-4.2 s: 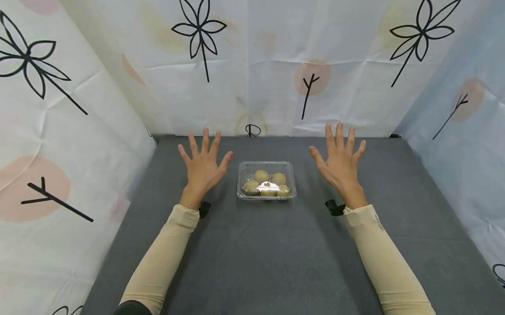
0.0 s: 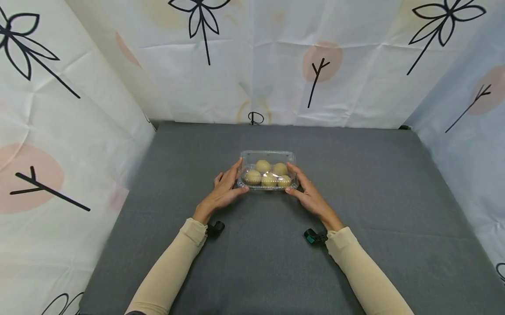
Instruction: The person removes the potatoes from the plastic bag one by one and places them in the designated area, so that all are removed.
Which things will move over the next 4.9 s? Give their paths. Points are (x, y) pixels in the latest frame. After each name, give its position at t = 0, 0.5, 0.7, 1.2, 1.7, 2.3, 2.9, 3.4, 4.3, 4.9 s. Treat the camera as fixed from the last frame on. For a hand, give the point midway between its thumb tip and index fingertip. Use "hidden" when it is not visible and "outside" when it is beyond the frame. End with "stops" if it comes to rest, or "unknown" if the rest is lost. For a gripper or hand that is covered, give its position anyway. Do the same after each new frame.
right hand: (286, 176) (289, 176) (289, 175) (287, 176) (286, 175) (286, 174) (288, 174) (287, 175) (294, 144) (288, 148)

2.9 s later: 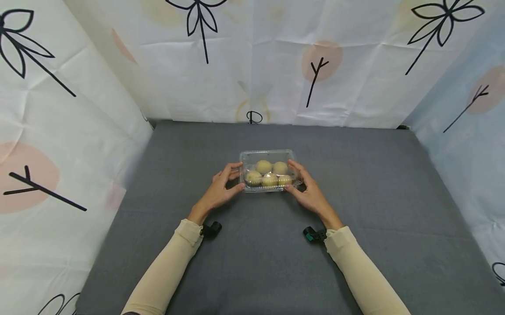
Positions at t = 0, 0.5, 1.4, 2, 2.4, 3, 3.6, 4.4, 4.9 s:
right hand: (286, 174) (286, 175) (293, 144) (287, 148) (287, 149) (288, 162) (282, 181) (277, 184) (277, 184)

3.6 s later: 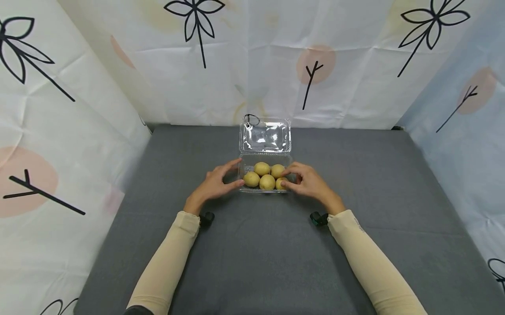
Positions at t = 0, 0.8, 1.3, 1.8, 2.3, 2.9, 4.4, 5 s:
small yellow potato: (282, 184) (282, 184) (282, 184) (282, 184) (283, 182) (285, 180) (277, 187) (263, 204)
right hand: (280, 182) (275, 185) (275, 185) (276, 183) (279, 181) (283, 178) (274, 186) (259, 204)

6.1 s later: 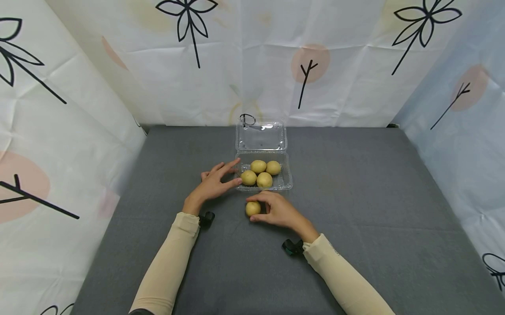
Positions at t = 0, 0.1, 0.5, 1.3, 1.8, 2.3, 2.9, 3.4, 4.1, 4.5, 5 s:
right hand: (247, 211) (246, 211) (247, 212) (253, 205) (264, 187) (263, 180) stops

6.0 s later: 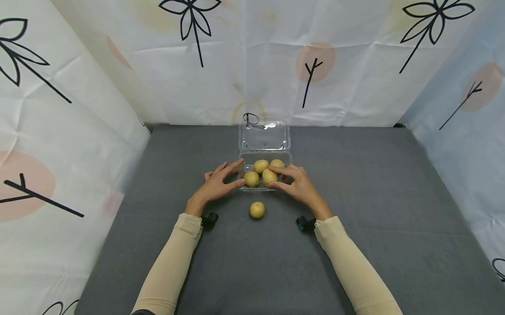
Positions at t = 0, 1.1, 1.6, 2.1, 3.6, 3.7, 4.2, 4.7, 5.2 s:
larger yellow potato: (270, 178) (275, 180) (277, 185) (277, 191) (274, 210) stops
right hand: (269, 178) (276, 180) (278, 186) (278, 193) (271, 211) (270, 211) (270, 212) (270, 211) (273, 209)

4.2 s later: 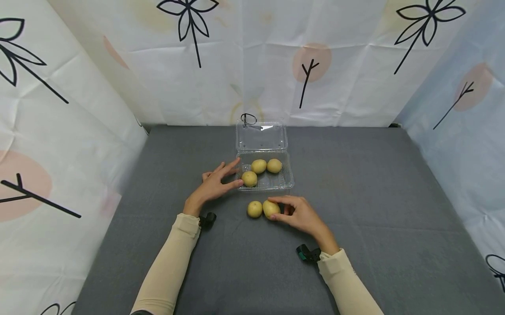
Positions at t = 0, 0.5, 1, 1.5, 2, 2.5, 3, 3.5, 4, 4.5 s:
right hand: (268, 211) (268, 210) (271, 208) (279, 197) (285, 183) (283, 175) (280, 172) (275, 169) (272, 167) (270, 166)

